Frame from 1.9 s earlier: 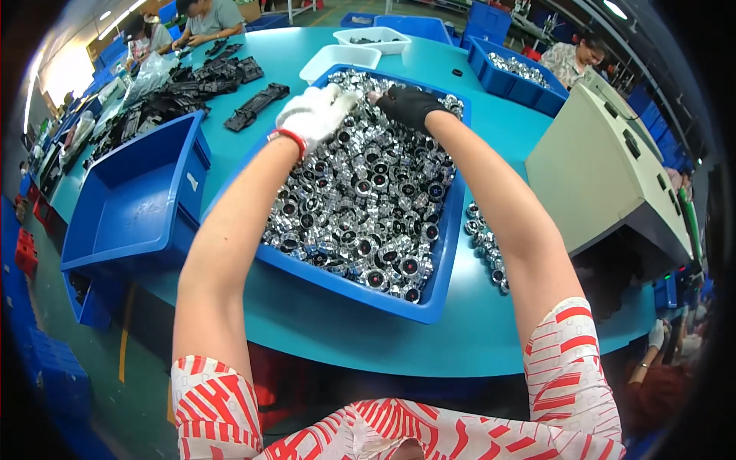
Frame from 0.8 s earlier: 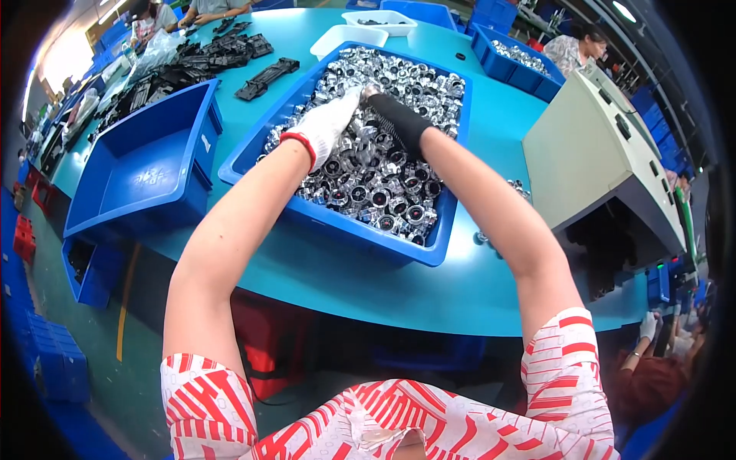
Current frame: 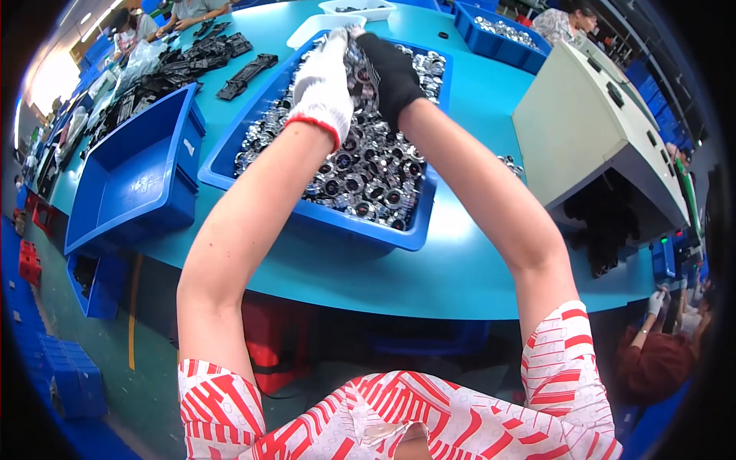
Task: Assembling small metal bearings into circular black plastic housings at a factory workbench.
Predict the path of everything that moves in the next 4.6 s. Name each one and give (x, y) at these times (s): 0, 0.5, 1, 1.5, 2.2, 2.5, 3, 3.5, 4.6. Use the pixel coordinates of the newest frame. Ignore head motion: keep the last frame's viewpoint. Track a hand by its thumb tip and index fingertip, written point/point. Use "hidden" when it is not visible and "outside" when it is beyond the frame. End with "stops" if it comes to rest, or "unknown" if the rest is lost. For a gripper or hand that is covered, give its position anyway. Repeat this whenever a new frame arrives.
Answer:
handful of chrome metal bearings: (361, 78) (494, 109) (500, 177) (492, 183) (478, 176) stops
left hand: (332, 34)/(342, 40) (491, 67)/(484, 77) (514, 140)/(512, 143) (514, 147)/(506, 147) (501, 141)/(484, 134) (455, 140)/(460, 146) (442, 279)/(438, 234) (468, 254)/(462, 208) (452, 220)/(442, 189)
right hand: (357, 33)/(345, 42) (508, 71)/(490, 69) (518, 145)/(504, 141) (506, 149)/(501, 147) (506, 189)/(510, 167) (493, 208)/(499, 191) (455, 261)/(454, 243) (530, 242)/(548, 226) (538, 218)/(537, 214)

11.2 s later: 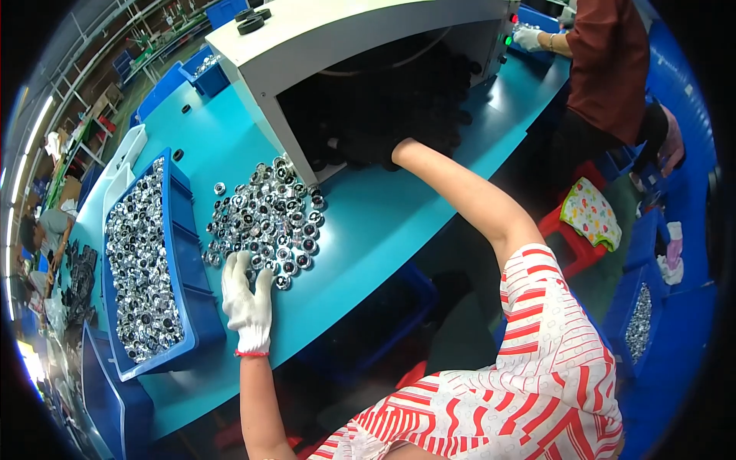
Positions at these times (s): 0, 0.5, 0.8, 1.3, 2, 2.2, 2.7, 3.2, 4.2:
black circular plastic housing: hidden hidden (390, 134) (360, 271) (346, 361) (346, 363) (343, 369) (345, 371) (337, 362)
left hand: (267, 274)/(246, 256) (232, 272)/(226, 259) (233, 275)/(226, 262) (240, 320)/(248, 304) (348, 374)/(333, 356) (349, 375)/(332, 359) (342, 377)/(334, 350) (348, 381)/(335, 349) (334, 372)/(331, 341)
right hand: (335, 144)/(328, 138) (391, 130)/(390, 110) (387, 129)/(388, 122) (375, 265)/(362, 275) (356, 356)/(349, 364) (356, 357)/(350, 367) (357, 375)/(346, 360) (361, 374)/(347, 358) (318, 258)/(308, 245)

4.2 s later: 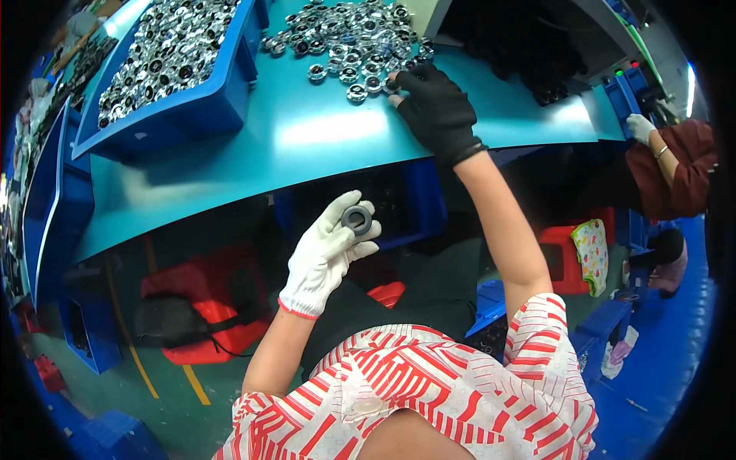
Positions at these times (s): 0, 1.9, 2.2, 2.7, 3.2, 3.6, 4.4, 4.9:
black circular plastic housing: (357, 220) (346, 238) (352, 243) (355, 238) (348, 232) (352, 224) (365, 223) (373, 214)
small chrome metal bearing: (391, 85) (357, 239) (361, 244) (372, 235) (374, 225) (376, 218) (371, 220) (377, 216)
left hand: (354, 227)/(357, 195) (350, 234)/(350, 205) (359, 237)/(361, 210) (359, 228)/(361, 206) (351, 221)/(359, 200) (356, 216)/(360, 195) (366, 215)/(365, 195) (365, 216)/(367, 199)
right hand: (399, 98)/(398, 80) (371, 254)/(364, 227) (371, 258)/(367, 233) (380, 252)/(377, 226) unknown

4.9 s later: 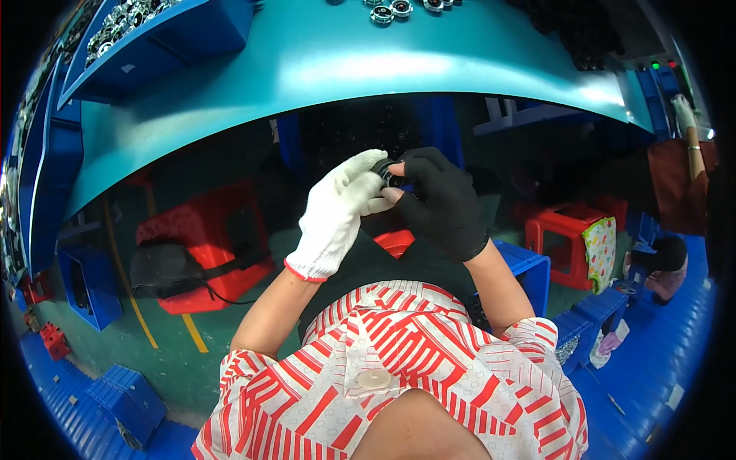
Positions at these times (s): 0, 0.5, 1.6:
left hand: (376, 176)/(381, 155) (390, 196)/(378, 151) (378, 181)/(375, 154)

